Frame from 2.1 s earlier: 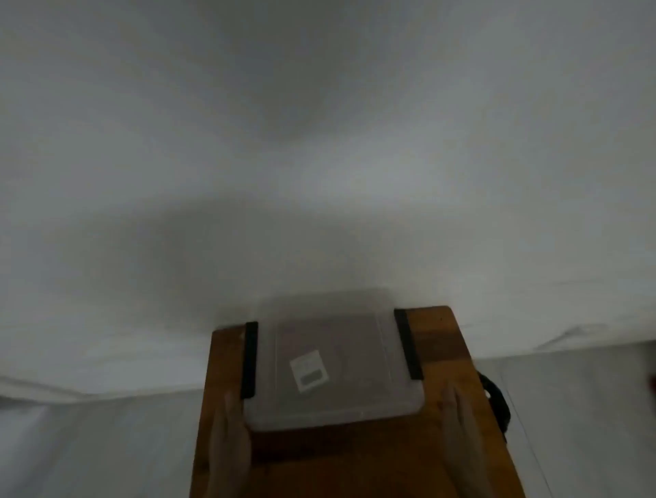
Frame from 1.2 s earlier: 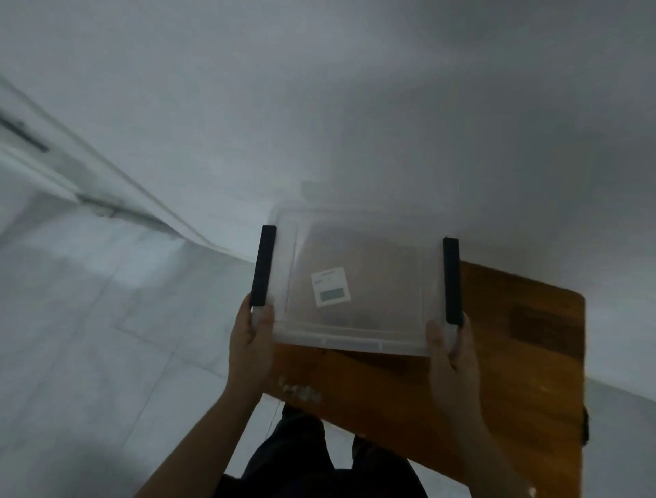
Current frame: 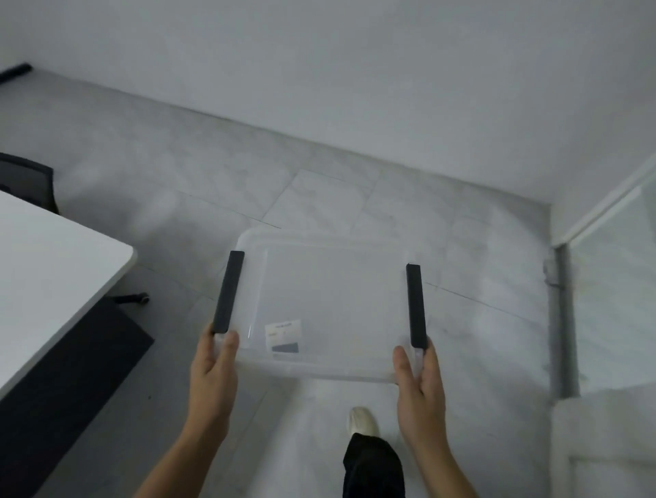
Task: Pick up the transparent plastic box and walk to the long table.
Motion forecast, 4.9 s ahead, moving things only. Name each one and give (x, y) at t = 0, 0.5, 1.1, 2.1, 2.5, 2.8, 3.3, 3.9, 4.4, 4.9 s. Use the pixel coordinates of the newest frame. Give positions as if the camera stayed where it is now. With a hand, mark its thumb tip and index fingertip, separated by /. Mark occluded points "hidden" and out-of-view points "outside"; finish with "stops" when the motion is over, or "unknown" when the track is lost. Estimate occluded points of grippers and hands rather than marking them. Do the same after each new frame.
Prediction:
transparent plastic box with black latches: (322, 308) (221, 203) (149, 122) outside outside outside outside outside outside outside
transparent plastic lid: (322, 304) (220, 199) (146, 119) outside outside outside outside outside outside outside
small white square device: (284, 338) (206, 238) (138, 147) outside outside outside outside outside outside outside
left hand: (232, 331)/(233, 315) (156, 244)/(146, 240) (96, 136)/(90, 148) outside outside outside outside outside outside outside
right hand: (400, 350)/(415, 327) (283, 192)/(287, 182) (187, 106)/(201, 108) (27, 34)/(36, 37) outside outside outside outside outside outside

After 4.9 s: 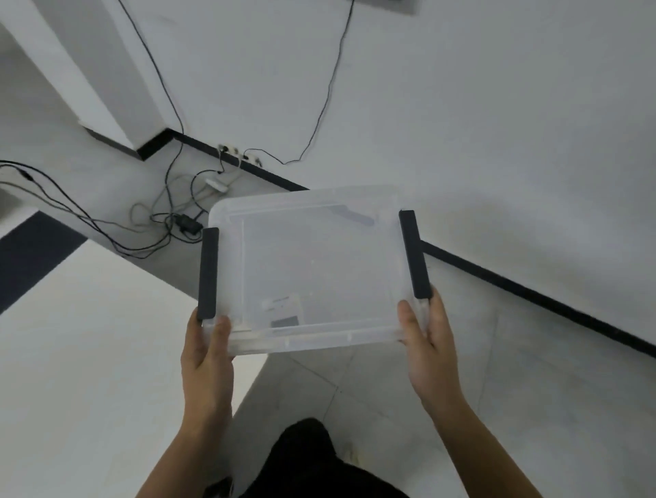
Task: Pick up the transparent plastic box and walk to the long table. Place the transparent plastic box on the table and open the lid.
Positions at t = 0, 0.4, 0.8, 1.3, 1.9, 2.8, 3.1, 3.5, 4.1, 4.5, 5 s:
transparent plastic box with black latches: (312, 272) (260, 151) (173, 115) (27, 178) outside outside stops
transparent plastic lid: (312, 267) (258, 144) (170, 109) (21, 174) outside outside outside outside outside outside (55, 253)
small white square device: (283, 311) (247, 197) (175, 161) (74, 219) (13, 294) outside outside stops
left hand: (219, 316)/(215, 297) (196, 184)/(185, 186) (132, 151)/(129, 153) (48, 223)/(38, 235) outside outside outside outside outside outside (92, 274)/(95, 293)
right hand: (405, 301)/(418, 277) (326, 145)/(333, 129) (229, 97)/(229, 78) (59, 121)/(46, 122) outside outside outside outside outside outside (46, 221)/(36, 222)

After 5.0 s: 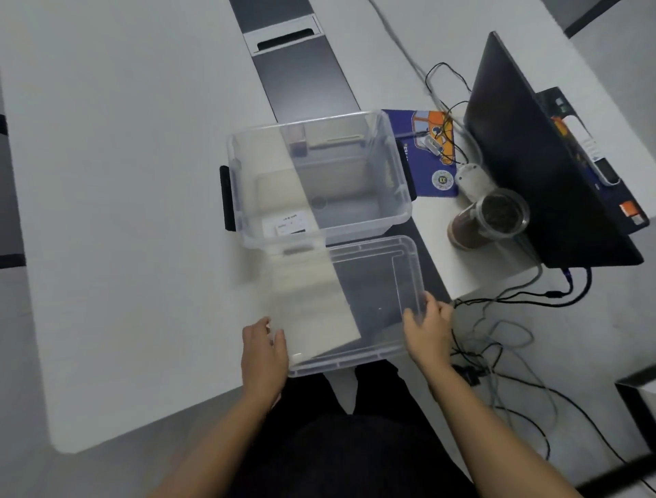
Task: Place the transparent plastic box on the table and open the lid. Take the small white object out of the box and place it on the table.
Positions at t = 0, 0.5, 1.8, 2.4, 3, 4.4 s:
small white square device: (291, 223) (291, 223) (295, 212) (297, 264) (277, 255) (161, 269)
left hand: (280, 331)/(267, 318) (263, 265)/(239, 236) (239, 206)/(260, 214) (284, 252)/(277, 233) (276, 273)/(284, 266) (152, 271)/(161, 276)
right hand: (409, 310)/(425, 295) (374, 233)/(387, 206) (311, 225)/(311, 207) (310, 245)/(302, 230) (293, 255)/(291, 240) (292, 327)/(283, 282)

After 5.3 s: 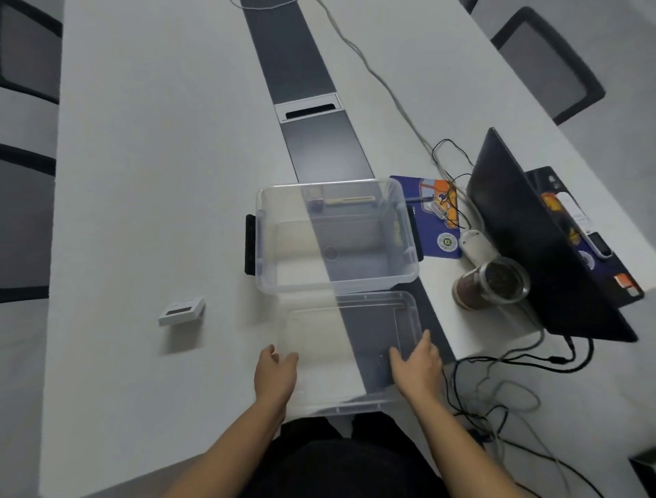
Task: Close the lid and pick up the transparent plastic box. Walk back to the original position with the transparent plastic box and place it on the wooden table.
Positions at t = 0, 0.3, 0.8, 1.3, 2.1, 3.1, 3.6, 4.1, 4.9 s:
transparent plastic box with black latches: (334, 236) (334, 236) (334, 236) (334, 236) (328, 280) (328, 276) (244, 300) outside outside
transparent plastic lid: (351, 353) (341, 359) (334, 259) (332, 235) (328, 277) (328, 272) (241, 296) outside outside
left hand: (293, 353)/(271, 346) (274, 367)/(278, 369) (257, 286)/(244, 263) (263, 254)/(253, 231) (268, 293)/(230, 292) (281, 294)/(239, 279) (182, 371)/(118, 368) outside outside
right hand: (393, 348)/(431, 333) (406, 351)/(416, 344) (413, 270)/(432, 241) (404, 238)/(412, 217) (392, 283)/(432, 268) (379, 283)/(417, 263) (317, 286)/(343, 231) outside outside

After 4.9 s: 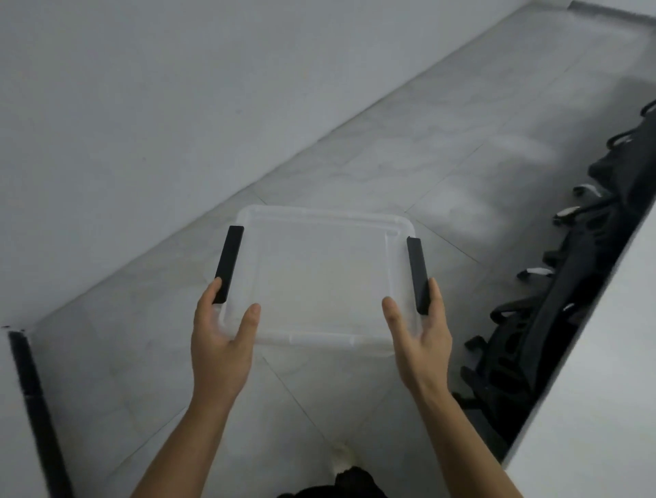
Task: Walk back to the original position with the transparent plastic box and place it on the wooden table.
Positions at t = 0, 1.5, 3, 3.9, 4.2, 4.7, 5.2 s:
transparent plastic box with black latches: (322, 278) (535, 11) outside outside outside outside outside
transparent plastic lid: (322, 274) (538, 4) outside outside outside outside outside
left hand: (254, 304)/(220, 276) (498, 9)/outside outside outside outside outside outside
right hand: (388, 303)/(432, 275) (566, 15)/(599, 21) outside outside outside outside outside

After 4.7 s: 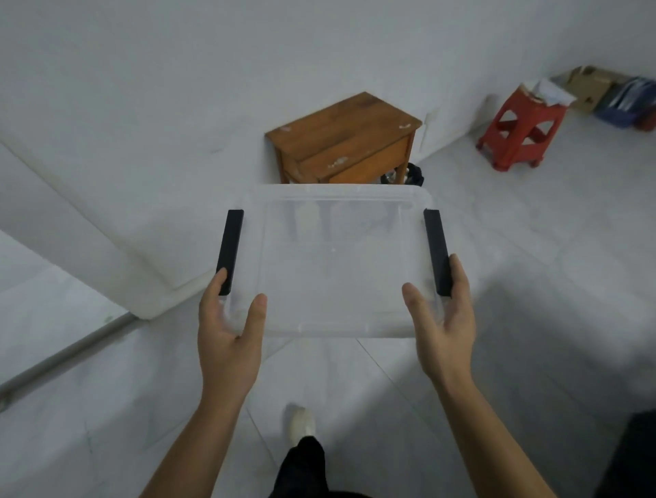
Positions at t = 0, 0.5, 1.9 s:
transparent plastic box with black latches: (334, 262) (376, 135) (336, 84)
transparent plastic lid: (334, 258) (376, 132) (335, 82)
left hand: (260, 295)/(223, 266) (329, 147)/(310, 132) (327, 101)/(306, 101)
right hand: (411, 289)/(453, 254) (420, 153)/(455, 140) (360, 83)/(365, 70)

